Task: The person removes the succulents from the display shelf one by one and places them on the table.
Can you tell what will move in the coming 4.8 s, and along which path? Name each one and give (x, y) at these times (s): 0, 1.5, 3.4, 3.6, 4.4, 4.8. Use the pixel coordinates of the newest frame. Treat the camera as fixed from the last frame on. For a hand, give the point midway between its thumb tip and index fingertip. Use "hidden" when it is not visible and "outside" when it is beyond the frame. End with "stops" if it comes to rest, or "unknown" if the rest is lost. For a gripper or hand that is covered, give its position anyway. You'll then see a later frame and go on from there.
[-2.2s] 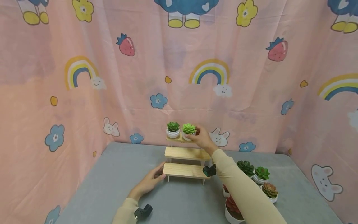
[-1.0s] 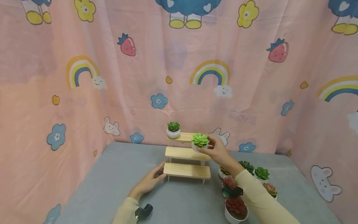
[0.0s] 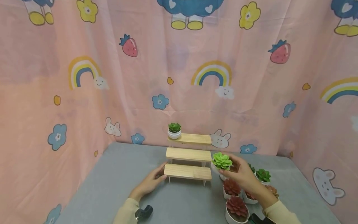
light green succulent in white pot: (222, 163) (261, 200) hidden (262, 217) stops
right hand: (224, 160) (262, 196) unknown

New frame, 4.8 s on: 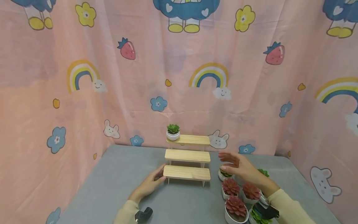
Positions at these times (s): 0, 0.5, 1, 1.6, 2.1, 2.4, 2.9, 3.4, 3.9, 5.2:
dark green succulent in white pot: (173, 132) (173, 132) (173, 132) (173, 132) (173, 132) (173, 131) (173, 132) (174, 134) (178, 138) (208, 152)
right hand: (225, 158) (212, 149) (203, 142) (192, 135) (184, 129) (180, 128) (178, 130) (178, 133) (183, 137) (212, 149)

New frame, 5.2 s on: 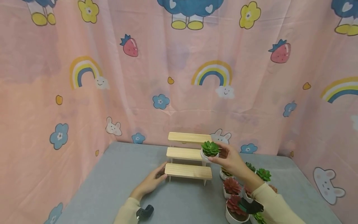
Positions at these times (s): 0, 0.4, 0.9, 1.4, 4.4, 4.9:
dark green succulent in white pot: (210, 151) (223, 157) (242, 170) (263, 181) hidden hidden
right hand: (214, 149) (228, 154) (247, 166) (270, 177) unknown

